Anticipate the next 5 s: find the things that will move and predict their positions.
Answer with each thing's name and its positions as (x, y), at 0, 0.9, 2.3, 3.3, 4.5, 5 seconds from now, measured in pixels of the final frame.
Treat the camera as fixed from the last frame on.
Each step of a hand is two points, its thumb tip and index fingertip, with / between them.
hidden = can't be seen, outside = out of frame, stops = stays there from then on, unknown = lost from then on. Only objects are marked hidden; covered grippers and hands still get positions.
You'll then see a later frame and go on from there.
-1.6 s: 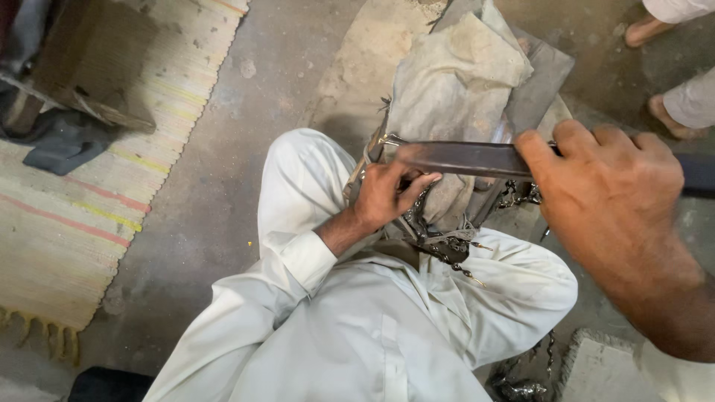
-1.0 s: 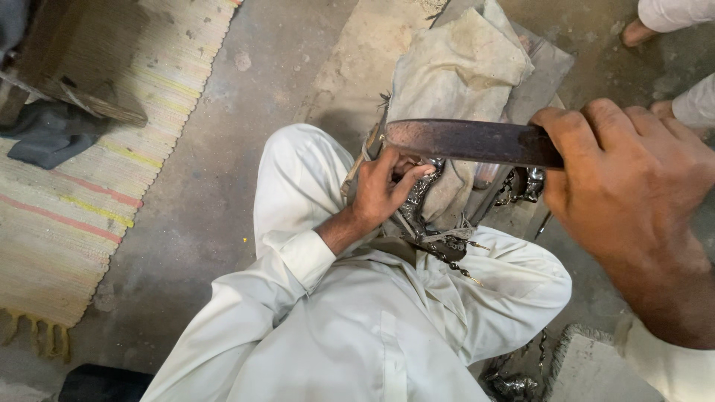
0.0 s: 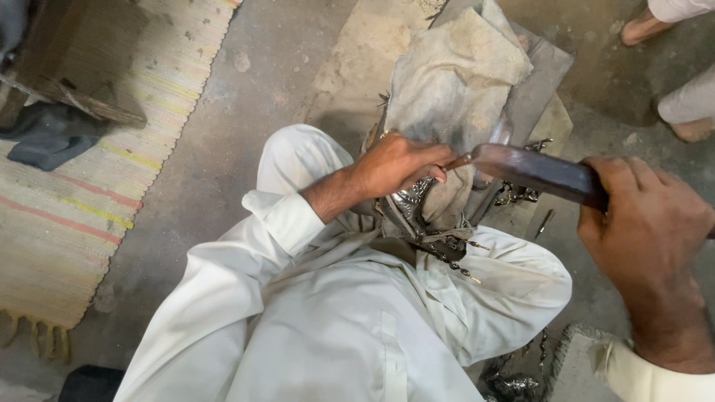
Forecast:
dark wooden striking stick: (592, 188) (562, 132) (577, 212) (571, 142) (634, 198) (580, 184)
small brown chisel: (452, 164) (416, 145) (462, 171) (430, 143) (465, 162) (452, 157)
left hand: (442, 177)/(447, 160) (428, 167)/(416, 144) (427, 167)/(463, 161) (435, 165)/(421, 150) (443, 173)/(463, 158) (442, 175)/(449, 158)
right hand: (592, 194)/(596, 171) (577, 143)/(580, 117) (569, 221)/(578, 195) (572, 163)/(578, 131) (580, 199)/(611, 184) (571, 196)/(578, 168)

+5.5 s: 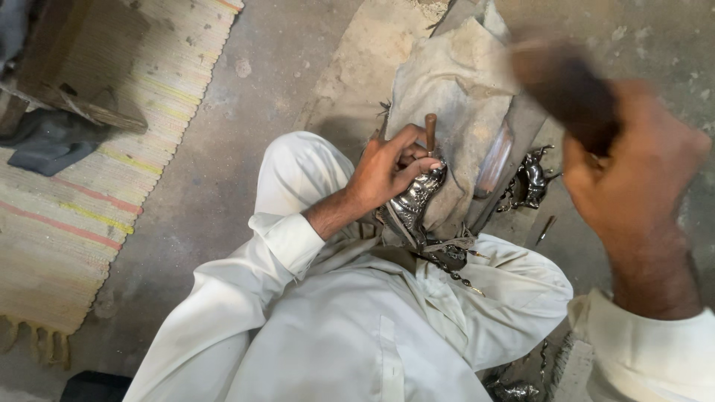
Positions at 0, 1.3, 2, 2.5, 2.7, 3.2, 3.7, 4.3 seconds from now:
dark wooden striking stick: (592, 117) (644, 127) (428, 291) stops
small brown chisel: (430, 136) (447, 140) (398, 126) (370, 118) (360, 115) (315, 102) hidden hidden
grey cord loop: (441, 245) (441, 245) (416, 259) (412, 263) (411, 261) (412, 249) (405, 241) (402, 237)
left hand: (435, 163)/(428, 142) (442, 166)/(440, 147) (388, 155)/(387, 133) (392, 114)/(389, 111) (387, 100)/(386, 113) (338, 111)/(336, 84) (363, 183)/(354, 186) (354, 190)/(335, 195)
right hand: (574, 139)/(591, 111) (590, 156)/(629, 135) (476, 263)/(479, 253) (474, 249)/(472, 247) (475, 246)/(473, 245) (451, 278)/(479, 246) (432, 273)/(478, 251) (455, 270)/(491, 247)

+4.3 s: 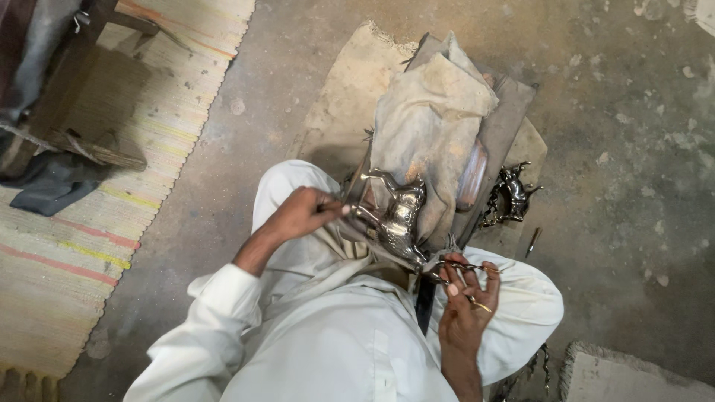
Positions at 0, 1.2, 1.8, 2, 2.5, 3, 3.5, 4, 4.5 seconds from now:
small brown chisel: hidden (365, 273) (381, 263) (387, 306) (398, 209) (353, 213) (358, 305) (360, 213) (307, 194)
large shiny metal antelope figurine: (400, 223) (392, 220) (396, 216) (397, 215) (388, 239) (399, 234) (432, 179) (415, 187) (415, 187)
grey cord loop: (397, 258) (410, 275) (423, 272) (423, 275) (436, 210) (433, 221) (422, 230) (411, 239) (375, 221)
left hand: (346, 213)/(329, 220) (378, 289)/(373, 278) (397, 280)/(394, 274) (382, 309)/(387, 306) (407, 211)/(416, 196) (362, 221)/(369, 215) (364, 329)/(365, 320) (376, 232)/(372, 220) (320, 211)/(314, 199)
right hand: (449, 285)/(482, 261) (397, 307)/(452, 278) (413, 297)/(473, 263) (413, 301)/(475, 261) (376, 301)/(407, 293) (406, 341)/(440, 351) (406, 247)/(378, 223) (429, 259)/(428, 253) (433, 234)/(437, 223)

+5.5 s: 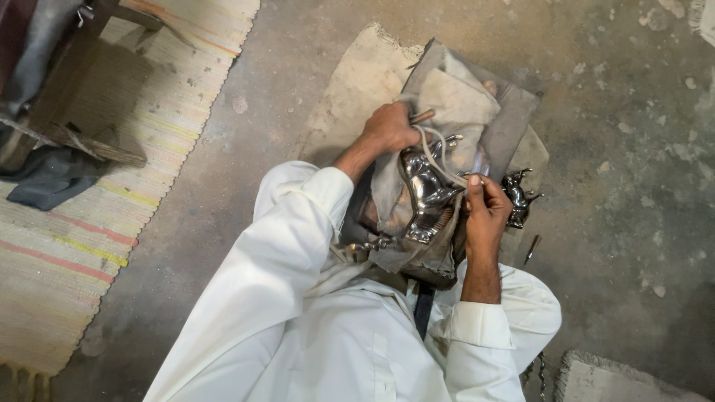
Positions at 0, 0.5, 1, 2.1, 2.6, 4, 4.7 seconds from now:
small brown chisel: (419, 117) (361, 112) (390, 128) (382, 123) (342, 126) hidden hidden
grey cord loop: (433, 160) (419, 158) (430, 166) (421, 166) (405, 161) (407, 163) (412, 167)
stained beige rag: (445, 117) (433, 128) stops
left hand: (438, 141)/(414, 123) (386, 140)/(392, 115) (416, 153)/(418, 143) (404, 140)/(406, 134) (360, 133)/(359, 126) (377, 144)/(374, 134) (372, 146)/(375, 141)
right hand: (473, 178)/(466, 178) (466, 183)/(460, 180) (477, 195)/(475, 200) (450, 219)/(457, 224) (459, 214)/(464, 216) (460, 203)/(460, 196) (461, 198)/(460, 190)

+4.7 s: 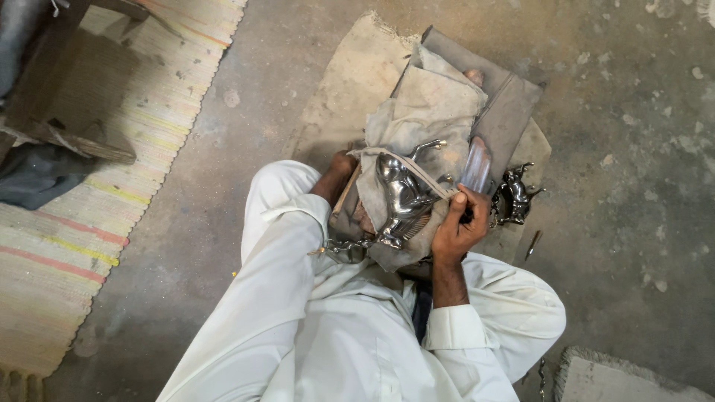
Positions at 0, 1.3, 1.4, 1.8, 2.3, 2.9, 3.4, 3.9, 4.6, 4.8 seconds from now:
small brown chisel: hidden (357, 186) (357, 186) (358, 189) (354, 199) (351, 205) (337, 210) (386, 157) (327, 157) (351, 149)
large shiny metal antelope figurine: (404, 199) (404, 199) (404, 199) (404, 199) (404, 199) (410, 200) (410, 220) stops
grey cord loop: (409, 165) (418, 169) (418, 170) (421, 168) (431, 173) (431, 173) (431, 173) (429, 191) (420, 187) (420, 187)
left hand: (370, 140)/(373, 135) (376, 200)/(366, 181) (376, 198)/(366, 181) (374, 201)/(365, 186) (372, 209)/(354, 201) (380, 218)/(351, 219) (365, 223)/(346, 213) (399, 170)/(387, 166) (344, 181)/(337, 157) (367, 178)/(364, 159)
right hand: (460, 194)/(459, 186) (465, 186)/(459, 180) (465, 186)/(458, 180) (464, 188)/(457, 184) (438, 228)/(461, 216) (409, 248)/(445, 227) (463, 253)/(466, 233) (452, 193)/(447, 190) (425, 280)/(436, 262) (433, 273)/(437, 261)

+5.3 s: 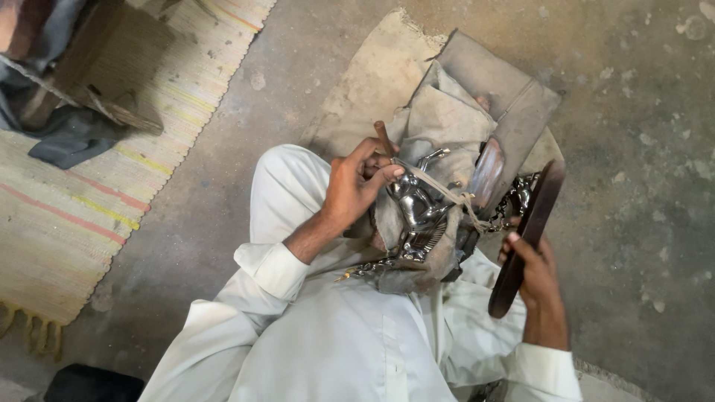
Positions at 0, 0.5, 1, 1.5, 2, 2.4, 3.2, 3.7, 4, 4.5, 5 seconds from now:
dark wooden striking stick: (527, 238) (479, 131) (518, 124) (510, 144) (532, 115) (535, 115) (520, 97) (531, 98) (499, 89) (542, 117) (558, 150)
small brown chisel: (387, 143) (390, 147) (406, 146) (377, 145) (386, 158) (381, 157) (377, 160) (379, 158) (375, 158) (401, 158) (429, 153)
left hand: (399, 168)/(394, 149) (402, 173)/(390, 157) (408, 175)/(404, 157) (395, 170)/(387, 154) (401, 179)/(386, 162) (400, 176)/(382, 166) (396, 177)/(384, 164) (398, 181)/(382, 171) (396, 175)/(382, 159) (410, 178)/(399, 162) (421, 182)/(415, 163)
right hand: (508, 236)/(510, 221) (465, 162)/(471, 117) (504, 153)/(496, 104) (494, 170)/(494, 131) (504, 139)/(482, 104) (505, 120)/(485, 98) (498, 113)/(486, 81) (485, 112)/(467, 79) (491, 115)/(484, 76) (526, 137)/(508, 107) (545, 165)/(548, 134)

